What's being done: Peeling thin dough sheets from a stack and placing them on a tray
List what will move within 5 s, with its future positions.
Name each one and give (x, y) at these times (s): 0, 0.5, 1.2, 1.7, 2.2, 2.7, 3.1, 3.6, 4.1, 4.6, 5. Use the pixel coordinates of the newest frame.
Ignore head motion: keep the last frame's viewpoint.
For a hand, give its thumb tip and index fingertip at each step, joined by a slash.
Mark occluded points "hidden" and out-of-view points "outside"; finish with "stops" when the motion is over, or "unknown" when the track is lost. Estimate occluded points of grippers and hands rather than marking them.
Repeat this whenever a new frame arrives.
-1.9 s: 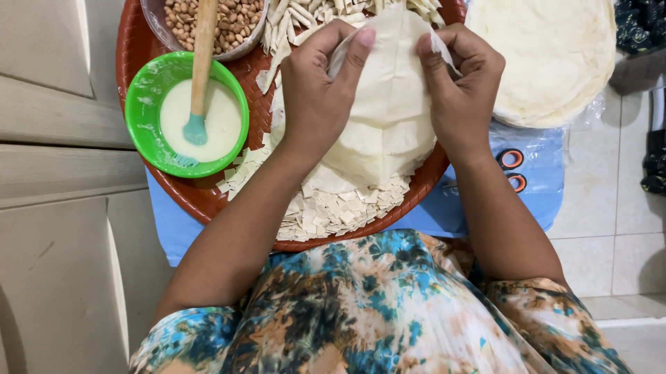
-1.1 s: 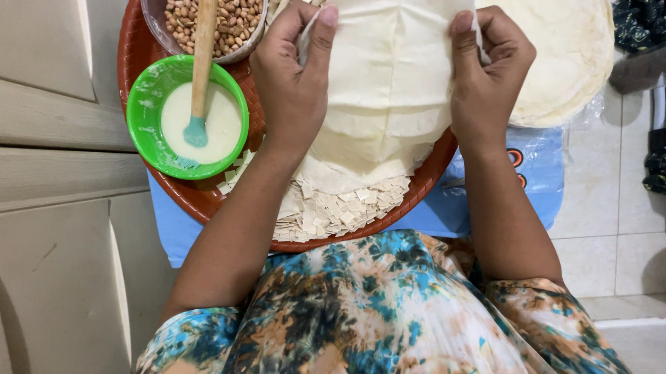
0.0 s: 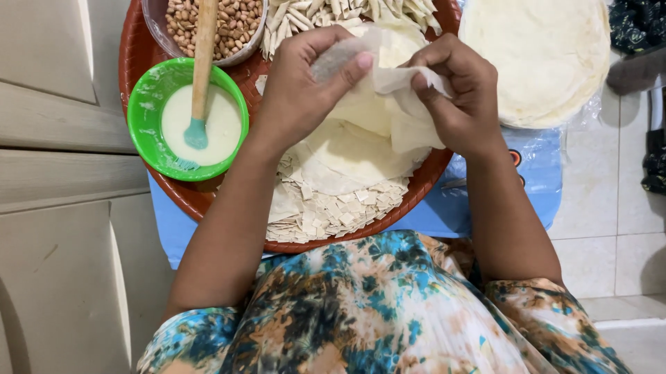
thin round dough sheet: (359, 93) (366, 99) (367, 101) (367, 96) (369, 102) (367, 97) (363, 93) (364, 106) (370, 105) (370, 101) (363, 89)
thin round dough sheet: (411, 109) (400, 115) (400, 121) (409, 112) (408, 116) (409, 110) (413, 107) (411, 109) (406, 114) (411, 112) (420, 100)
left hand: (368, 62)/(361, 52) (381, 55)/(372, 52) (379, 55)/(376, 54) (373, 50)/(373, 52) (381, 63)/(383, 63) (369, 53)/(367, 55) (362, 41)/(361, 46) (386, 77)/(356, 67) (371, 70)/(368, 54) (368, 58)/(363, 53) (353, 38)/(352, 49)
right hand: (414, 75)/(417, 70) (380, 68)/(399, 55) (386, 60)/(398, 60) (414, 45)/(416, 54) (400, 55)/(406, 45) (412, 43)/(417, 46) (426, 34)/(429, 38) (411, 60)/(420, 57) (404, 51)/(405, 36) (405, 51)/(414, 72) (437, 34)/(432, 57)

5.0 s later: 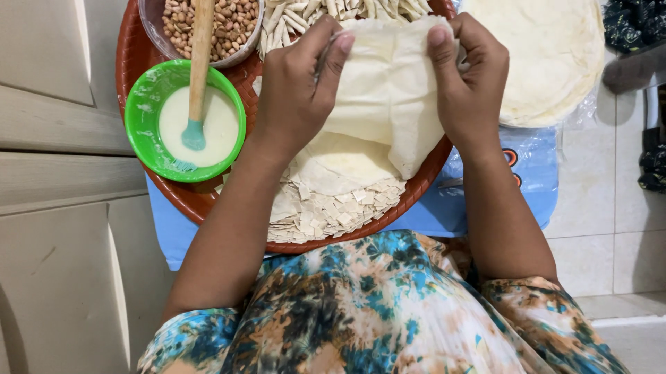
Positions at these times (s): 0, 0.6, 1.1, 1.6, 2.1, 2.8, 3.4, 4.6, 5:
thin round dough sheet: (359, 88) (352, 74) (350, 63) (346, 58) (334, 56) (331, 59) (364, 99) (365, 97) (365, 94)
thin round dough sheet: (416, 99) (427, 82) (437, 67) (446, 62) (460, 67) (503, 62) (504, 64) (498, 73) (495, 71)
left hand: (348, 37)/(347, 49) (324, 21)/(322, 34) (307, 9)/(308, 25) (297, 6)/(300, 24) (280, 1)/(281, 22) (328, 18)/(334, 11) (326, 75)/(336, 50) (304, 82)/(291, 41) (312, 74)/(305, 24)
right hand: (432, 33)/(428, 56) (469, 14)/(458, 42) (501, 7)/(483, 28) (514, 6)/(494, 9) outside outside outside outside outside

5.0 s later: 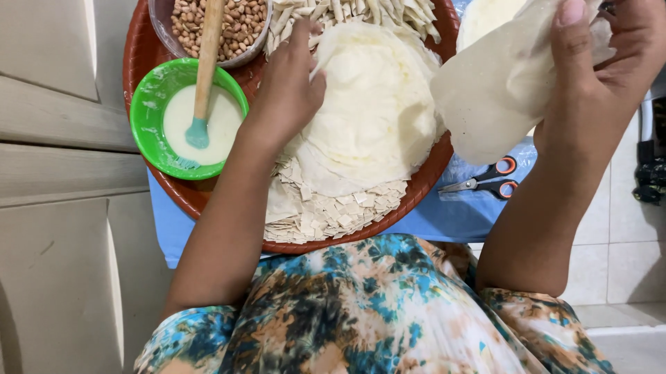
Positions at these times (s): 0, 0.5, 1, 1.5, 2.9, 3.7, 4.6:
thin round dough sheet: (369, 99) (420, 73) (372, 111) (343, 102) hidden hidden hidden
thin round dough sheet: (502, 81) (537, 84) (540, 90) (404, 123) (366, 136) stops
small bunch of dough sheets: hidden hidden hidden hidden (526, 67) (458, 67) (379, 41)
left hand: (318, 77)/(314, 29) (411, 94)/(427, 38) (320, 96)/(318, 65) (340, 109)/(327, 70) (347, 93)/(344, 43) (412, 131)/(408, 59) (377, 73)/(373, 46)
right hand: (570, 10)/outside (646, 24)/(631, 23) (611, 26)/(637, 3) (429, 57)/(445, 38) (539, 85)/(601, 51) (477, 49)/(531, 2) (382, 65)/(388, 54)

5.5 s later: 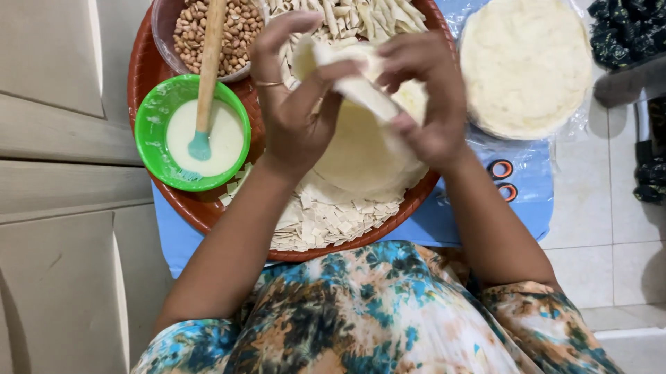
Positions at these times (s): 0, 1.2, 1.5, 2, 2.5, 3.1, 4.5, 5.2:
small bunch of dough sheets: (359, 88) (352, 53) (359, 58) (352, 68) (357, 64) (371, 71) (366, 87) (357, 87)
thin round dough sheet: hidden hidden hidden hidden hidden hidden (399, 87) (407, 61)
left hand: (353, 67)/(352, 64) (370, 80)/(367, 78) (361, 79)/(359, 85) (350, 72)/(342, 70) (357, 107)/(364, 100) (347, 114)/(364, 40) (323, 73)/(333, 49) (308, 52)/(309, 51)
right hand: (396, 111)/(391, 66) (362, 83)/(379, 63) (375, 75)/(375, 67) (360, 77)/(367, 80) (365, 87)/(362, 42) (354, 130)/(372, 62) (411, 54)/(414, 17) (435, 41)/outside

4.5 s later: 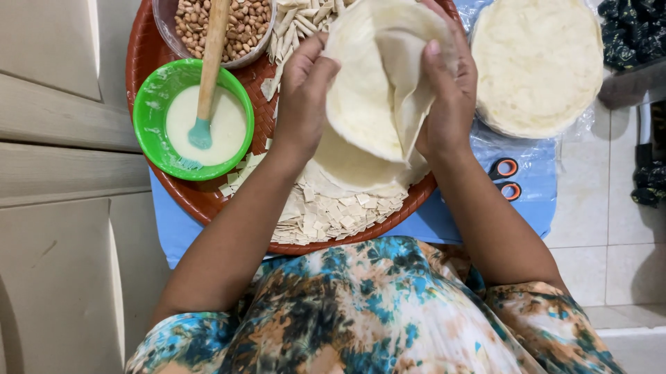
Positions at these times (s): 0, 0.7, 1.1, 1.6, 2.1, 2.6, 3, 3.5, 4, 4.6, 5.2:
small bunch of dough sheets: (377, 81) (368, 81) (363, 86) (373, 88) (378, 97) (377, 102) (379, 102) (377, 105) (379, 108) (380, 105) (385, 110)
thin round dough sheet: (411, 83) (420, 57) (402, 63) (399, 57) (394, 55) (401, 60) (414, 66) (419, 63) (452, 56) (413, 70) (416, 75)
left hand: (335, 65)/(345, 40) (321, 43)/(320, 42) (330, 61)/(321, 27) (366, 75)/(369, 85) (382, 89)/(368, 65) (385, 86)/(369, 59) (366, 92)/(368, 76) (377, 84)/(370, 76) (370, 75)/(367, 83) (390, 78)/(350, 56) (379, 58)/(371, 48)
right hand: (426, 50)/(430, 12) (451, 37)/outside (409, 54)/(427, 11) (367, 75)/(403, 19) (402, 63)/(397, 53) (402, 58)/(411, 53) (429, 47)/(426, 49) (446, 41)/(448, 30) (500, 23)/(488, 35) (421, 73)/(417, 67) (434, 86)/(433, 85)

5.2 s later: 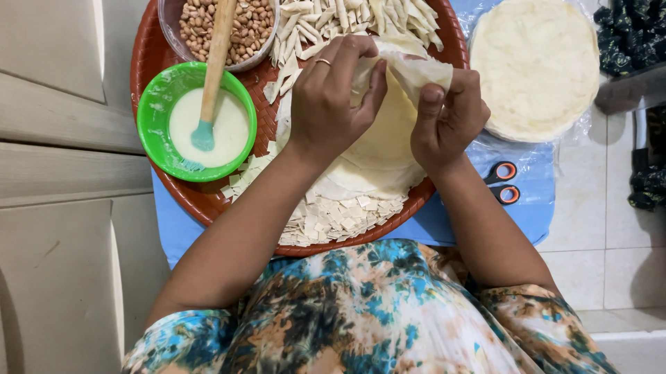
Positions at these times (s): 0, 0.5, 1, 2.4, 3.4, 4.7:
small bunch of dough sheets: (385, 112) (386, 113) (383, 110) (385, 106) (371, 105) (373, 92)
thin round dough sheet: (416, 78) (417, 72) (421, 63) (431, 63) (461, 60) (498, 61)
left hand: (380, 61)/(372, 51) (375, 61)/(376, 55) (382, 63)/(381, 54) (386, 68)/(367, 59) (369, 69)/(362, 74) (346, 53)/(342, 63)
right hand: (434, 89)/(433, 88) (433, 77)/(432, 77) (395, 63)/(425, 45) (410, 55)/(426, 45) (506, 14)/outside (577, 17)/(578, 7)

